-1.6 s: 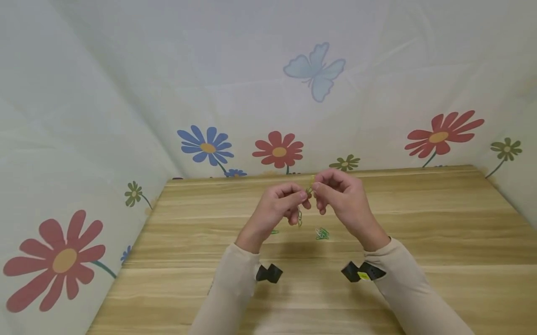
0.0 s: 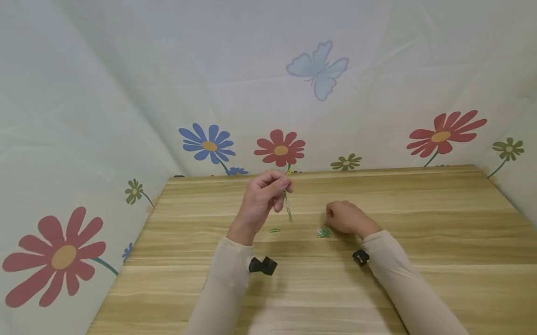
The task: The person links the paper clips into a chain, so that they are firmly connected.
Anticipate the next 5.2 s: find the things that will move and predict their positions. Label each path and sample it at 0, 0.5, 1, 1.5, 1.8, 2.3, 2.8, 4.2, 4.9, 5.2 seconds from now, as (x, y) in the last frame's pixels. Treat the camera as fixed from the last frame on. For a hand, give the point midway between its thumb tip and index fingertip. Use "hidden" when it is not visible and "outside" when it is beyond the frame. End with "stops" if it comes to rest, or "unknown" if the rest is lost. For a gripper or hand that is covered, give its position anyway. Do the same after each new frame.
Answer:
paper clip chain: (288, 206) (290, 203) (290, 205) (287, 206) (286, 208) (291, 205) (300, 210) (304, 218) (290, 205) (291, 201)
yellow paper clip: (289, 173) (290, 173) (290, 173) (291, 173) (292, 175) (300, 179) (308, 189) hidden hidden hidden
green paper clip: hidden hidden hidden hidden (325, 211) (320, 190) (317, 183) (318, 194) (295, 170) (294, 169)
left hand: (283, 182) (284, 182) (284, 182) (284, 182) (285, 184) (291, 187) (297, 193) (307, 199) (288, 180) (286, 178)
right hand: (321, 219) (330, 219) (332, 222) (331, 224) (322, 209) (316, 184) (315, 182) (315, 189) (323, 227) (324, 227)

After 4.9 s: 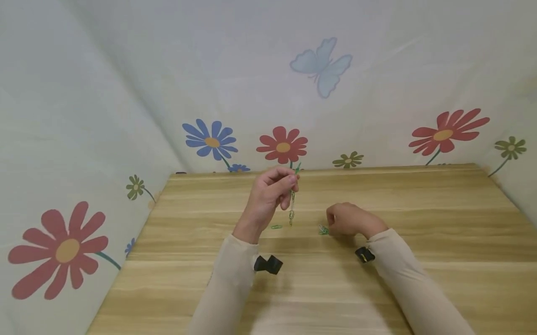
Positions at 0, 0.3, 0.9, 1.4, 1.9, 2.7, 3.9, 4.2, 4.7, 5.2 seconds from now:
paper clip chain: (293, 203) (294, 199) (295, 200) (298, 202) (300, 205) (298, 197) (307, 210) (299, 206) stops
green paper clip: (298, 168) (297, 168) (300, 169) (304, 172) (308, 176) (319, 186) hidden hidden hidden hidden
green paper clip: hidden hidden hidden (327, 219) (323, 192) (326, 185) (317, 185) (305, 175) stops
left hand: (291, 179) (289, 177) (292, 179) (296, 182) (301, 184) (309, 188) (309, 190) (297, 181) stops
right hand: (325, 225) (325, 224) (324, 221) (325, 216) (320, 191) (325, 181) (322, 185) (318, 213) (317, 223) (316, 224)

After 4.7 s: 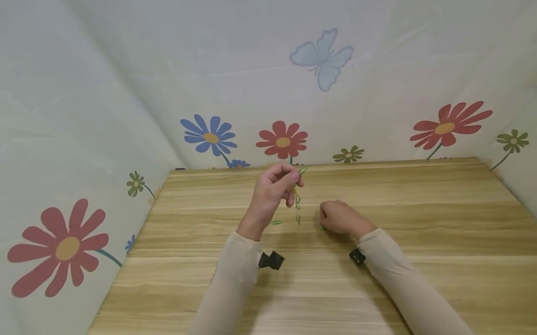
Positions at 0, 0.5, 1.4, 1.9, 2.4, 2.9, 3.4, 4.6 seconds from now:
paper clip chain: (298, 201) (300, 203) (300, 203) (302, 205) (306, 209) (309, 211) (312, 213) (302, 210)
green paper clip: (302, 170) (304, 172) (305, 171) (307, 172) (315, 181) (321, 185) (323, 189) hidden
white paper clip: hidden hidden (324, 219) (328, 186) (324, 187) (327, 181) (331, 179) (308, 172)
left hand: (293, 176) (295, 177) (295, 176) (297, 177) (305, 185) (311, 187) (315, 192) (297, 179)
right hand: (318, 219) (317, 220) (321, 215) (320, 188) (317, 182) (323, 179) (328, 175) (317, 209)

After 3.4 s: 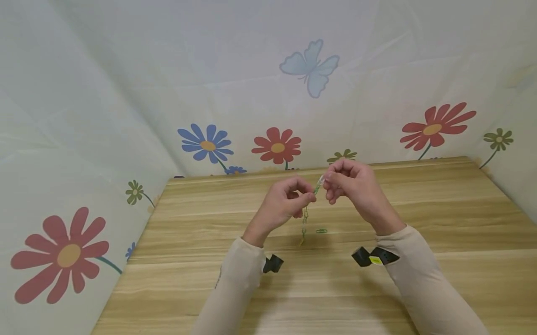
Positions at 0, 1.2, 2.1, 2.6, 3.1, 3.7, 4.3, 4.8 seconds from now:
paper clip chain: (305, 214) (295, 210) (277, 201) (275, 201) (276, 203) (288, 207) (298, 213) (298, 212)
white paper clip: (321, 180) (298, 174) (278, 165) (276, 164) (276, 165) (290, 172) (307, 183) (307, 184)
green paper clip: (321, 231) (321, 231) hidden hidden (312, 223) (314, 189) (314, 184) (312, 184)
left hand: (308, 193) (289, 181) (270, 171) (268, 171) (268, 172) (283, 179) (298, 186) (297, 185)
right hand: (319, 176) (311, 211) (314, 231) (314, 234) (310, 225) (308, 185) (309, 179) (307, 178)

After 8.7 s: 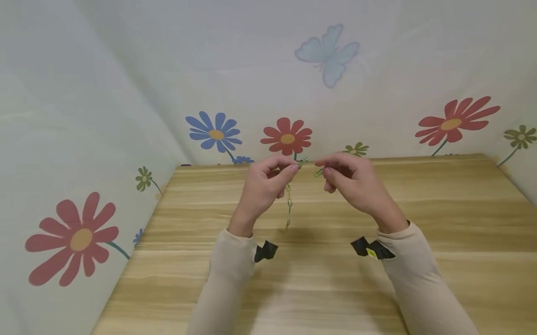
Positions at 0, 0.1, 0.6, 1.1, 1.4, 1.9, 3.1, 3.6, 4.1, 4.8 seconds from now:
paper clip chain: (289, 200) (294, 200) (298, 204) (296, 206) (302, 203) (309, 194) (383, 161) (385, 178) (383, 189) (350, 209)
white paper clip: hidden hidden hidden hidden hidden (331, 171) (427, 141) (449, 160) hidden hidden
green paper clip: (302, 163) (309, 166) (315, 172) (317, 173) (318, 173) hidden hidden hidden hidden hidden
green paper clip: (320, 172) (320, 171) (321, 172) (330, 167) (331, 167) (357, 154) (466, 128) hidden hidden hidden
left hand: (292, 169) (297, 171) (303, 177) (303, 178) (304, 181) (307, 195) (312, 195) (311, 203) (306, 200) (298, 186)
right hand: (313, 169) (316, 165) (320, 167) (328, 164) (330, 165) (356, 151) (465, 126) (460, 125) (426, 131) (350, 163)

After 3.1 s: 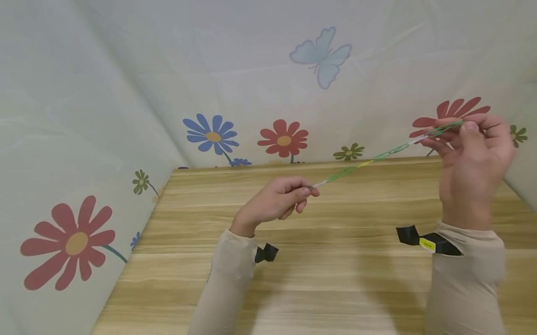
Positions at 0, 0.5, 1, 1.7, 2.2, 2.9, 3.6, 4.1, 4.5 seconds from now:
paper clip chain: (376, 159) (379, 176) (377, 188) (345, 208) (327, 212) (324, 209) (313, 212) (311, 214) (316, 213)
white paper clip: (419, 140) (440, 157) hidden hidden hidden hidden hidden hidden hidden
left hand: (307, 194) (307, 202) (302, 200) (293, 185) (292, 176) (287, 170) (281, 166) (293, 172) (302, 172)
right hand: (455, 124) (450, 124) (417, 129) (344, 163) (321, 171) (313, 177) (309, 172) (311, 167) (314, 167)

